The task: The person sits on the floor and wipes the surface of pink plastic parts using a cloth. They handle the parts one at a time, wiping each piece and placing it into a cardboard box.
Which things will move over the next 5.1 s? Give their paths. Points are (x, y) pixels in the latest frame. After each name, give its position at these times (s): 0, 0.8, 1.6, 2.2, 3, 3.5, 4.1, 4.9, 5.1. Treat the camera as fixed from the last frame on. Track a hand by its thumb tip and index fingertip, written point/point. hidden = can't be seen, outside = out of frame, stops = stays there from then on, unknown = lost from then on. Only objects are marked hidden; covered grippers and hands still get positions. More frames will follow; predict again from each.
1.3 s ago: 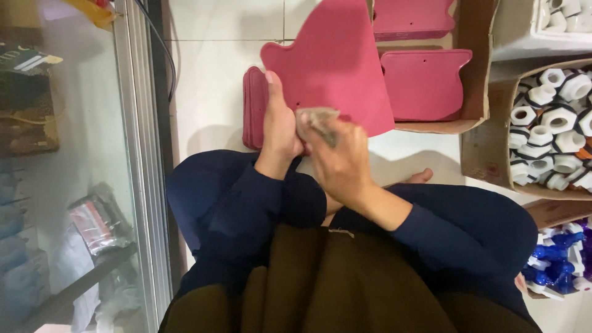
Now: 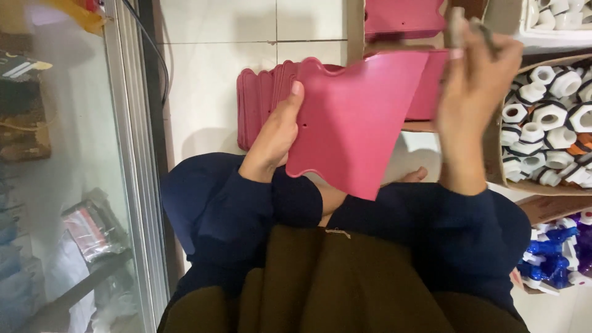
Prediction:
beige wiping cloth: (467, 32) (400, 150) (393, 76) (505, 40) (370, 85) (322, 123) (312, 128) (360, 91) (402, 62)
pink wavy-edged plastic sheet: (356, 122) (354, 124) (358, 112) (366, 111) (358, 135) (349, 86) (330, 73) (316, 77) (347, 113)
left hand: (297, 83)/(328, 108) (313, 109)/(322, 99) (312, 98)/(351, 103) (324, 104)/(343, 115) (323, 103)/(347, 106) (294, 92)/(337, 102) (257, 79)/(298, 71) (255, 64)/(298, 57) (298, 82)/(332, 86)
right hand: (454, 57)/(450, 31) (398, 180)/(375, 143) (368, 94)/(386, 57) (484, 58)/(489, 30) (358, 95)/(354, 72) (319, 134)/(315, 118) (304, 148)/(300, 133) (355, 102)/(350, 81) (399, 77)/(400, 52)

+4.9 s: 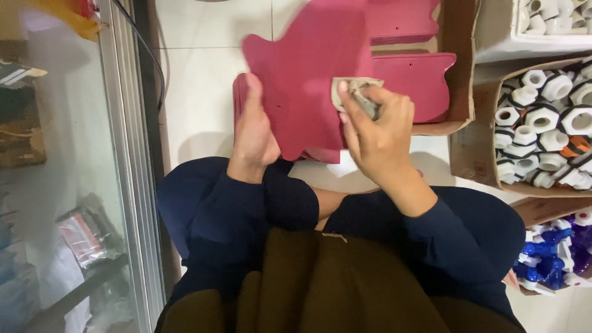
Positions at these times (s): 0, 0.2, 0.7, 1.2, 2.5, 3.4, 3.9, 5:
beige wiping cloth: (354, 94) (394, 66) (353, 130) (444, 46) (403, 32) (385, 102) (370, 86) (456, 60)
pink wavy-edged plastic sheet: (310, 81) (341, 116) (360, 84) (436, 6) (393, 11) (401, 20) stops
pink wavy-edged plastic sheet: hidden hidden (308, 113) (308, 113) (308, 113) (307, 115) (321, 101) (354, 109)
left hand: (249, 68)/(292, 62) (292, 86)/(327, 90) (347, 123)/(350, 94) (324, 103)/(303, 62) (286, 91)/(274, 81) (295, 120)/(272, 100) (305, 102)/(299, 100) (322, 144)/(327, 112)
right hand: (349, 105)/(344, 85) (392, 81)/(393, 56) (348, 110)/(347, 130) (474, 23)/(476, 48) (404, 28)/(408, 25) (396, 75)/(384, 72) (387, 73)/(375, 61) (463, 46)/(473, 18)

